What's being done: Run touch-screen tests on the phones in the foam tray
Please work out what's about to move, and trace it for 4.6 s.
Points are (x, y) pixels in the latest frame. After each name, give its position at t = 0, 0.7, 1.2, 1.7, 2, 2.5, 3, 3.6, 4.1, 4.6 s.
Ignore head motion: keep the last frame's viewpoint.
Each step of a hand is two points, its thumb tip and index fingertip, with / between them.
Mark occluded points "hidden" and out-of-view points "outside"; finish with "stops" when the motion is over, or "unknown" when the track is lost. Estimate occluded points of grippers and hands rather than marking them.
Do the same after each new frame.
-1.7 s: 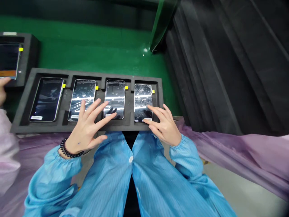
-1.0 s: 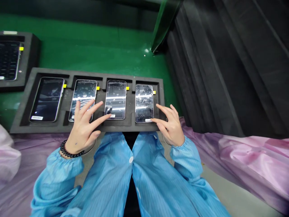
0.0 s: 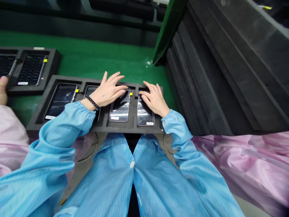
left hand: (124, 91)/(128, 89) (126, 93)/(130, 90) (117, 93)/(118, 90) (119, 95)/(118, 92) (123, 98)/(120, 92) (121, 109)/(118, 97) (120, 125)/(116, 109) (117, 133)/(115, 121) (118, 134)/(113, 119) (119, 136)/(111, 120)
right hand: (142, 96)/(139, 95) (141, 96)/(139, 94) (153, 96)/(150, 95) (155, 95)/(152, 95) (154, 98)/(152, 98) (154, 107)/(152, 104) (153, 121)/(151, 116) (154, 130)/(151, 126) stops

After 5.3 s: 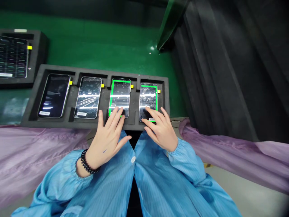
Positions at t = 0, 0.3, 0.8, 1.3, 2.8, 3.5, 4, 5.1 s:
left hand: (131, 135)/(126, 116) (134, 136)/(132, 118) (116, 123)/(121, 106) (113, 119)/(120, 108) (118, 128)/(126, 117) (121, 111)/(129, 104) (121, 94)/(130, 88) (124, 88)/(129, 82)
right hand: (145, 126)/(142, 121) (141, 127)/(139, 122) (159, 128)/(155, 122) (154, 127)/(150, 121) (146, 124)/(142, 120) (145, 109)/(140, 106) (146, 94)/(141, 93) (145, 96)/(141, 95)

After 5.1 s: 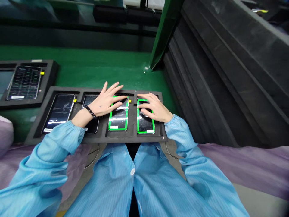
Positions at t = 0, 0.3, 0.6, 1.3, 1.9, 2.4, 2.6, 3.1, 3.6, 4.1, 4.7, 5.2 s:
left hand: (122, 103)/(127, 97) (121, 103)/(127, 97) (122, 102)/(127, 97) (122, 105)/(128, 101) (107, 88)/(113, 80) (106, 87)/(111, 80) (107, 88)/(112, 82) (105, 86)/(108, 81) stops
right hand: (141, 109)/(137, 108) (141, 102)/(137, 99) (141, 104)/(137, 103) (143, 101)/(138, 97) unknown

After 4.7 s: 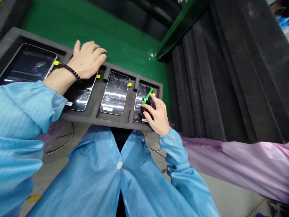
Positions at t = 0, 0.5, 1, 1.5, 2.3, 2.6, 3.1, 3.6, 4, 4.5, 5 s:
left hand: (105, 54)/(106, 53) (105, 55)/(107, 54) (105, 56)/(107, 55) (103, 56)/(108, 55) (104, 56)/(108, 54) (104, 56)/(109, 54) (105, 58)/(111, 54) (105, 48)/(104, 51) (91, 42)/(89, 44) (93, 50)/(93, 53) (93, 50)/(96, 52)
right hand: (144, 111)/(142, 107) (135, 127)/(134, 121) (150, 90)/(145, 89) (142, 87)/(140, 86) (146, 104)/(143, 100) (147, 112)/(144, 107) (151, 127)/(147, 120) (157, 125)/(152, 116) (151, 98)/(147, 90) (132, 81)/(130, 78) (129, 86)/(127, 82)

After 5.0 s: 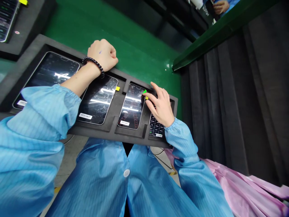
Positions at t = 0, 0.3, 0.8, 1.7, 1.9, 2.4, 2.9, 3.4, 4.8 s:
right hand: (146, 100)/(143, 95) (141, 107)/(138, 101) (131, 122)/(128, 114) (141, 91)/(137, 87) (135, 88)/(132, 85) (134, 95)/(132, 91) (136, 108)/(133, 102) (136, 116)/(133, 109) (171, 126)/(170, 115)

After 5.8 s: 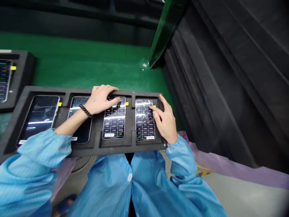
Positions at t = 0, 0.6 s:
left hand: (119, 98)/(119, 92) (96, 87)/(101, 79)

